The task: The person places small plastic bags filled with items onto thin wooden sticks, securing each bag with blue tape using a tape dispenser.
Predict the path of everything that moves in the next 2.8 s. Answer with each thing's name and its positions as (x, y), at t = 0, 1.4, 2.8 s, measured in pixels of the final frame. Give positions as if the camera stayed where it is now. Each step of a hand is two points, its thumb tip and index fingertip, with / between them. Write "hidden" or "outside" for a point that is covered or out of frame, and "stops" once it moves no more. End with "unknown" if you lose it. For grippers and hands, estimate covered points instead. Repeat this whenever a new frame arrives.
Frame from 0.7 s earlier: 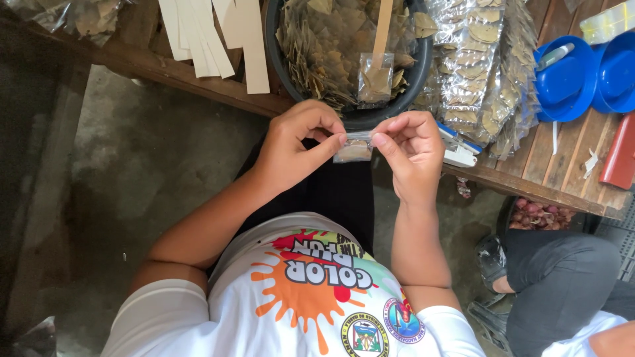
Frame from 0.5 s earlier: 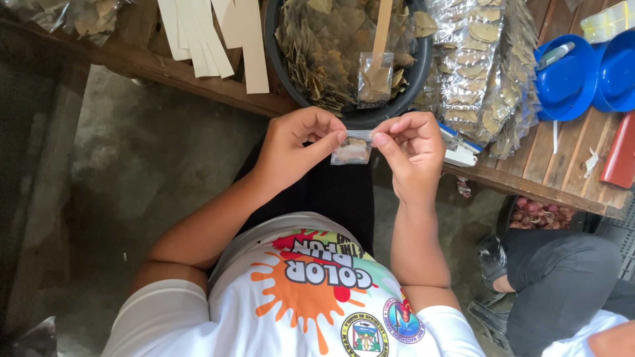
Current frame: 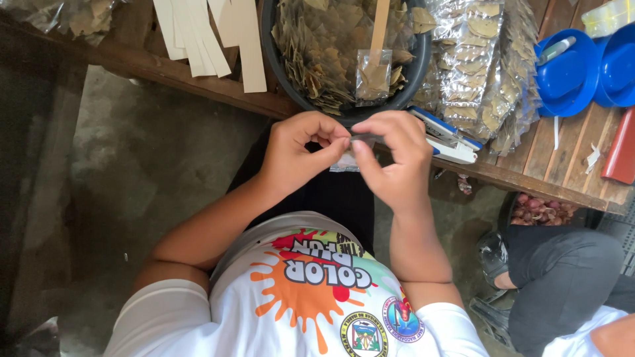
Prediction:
small plastic bag of bay leaves: (347, 159) (370, 129) (355, 135)
thin wooden stick with attached bag: (377, 43) (377, 43) (380, 69)
left hand: (347, 141)/(345, 136) (323, 128)/(321, 112) (330, 152)/(352, 120)
right hand: (358, 136)/(359, 130) (389, 113)/(390, 117) (381, 106)/(390, 116)

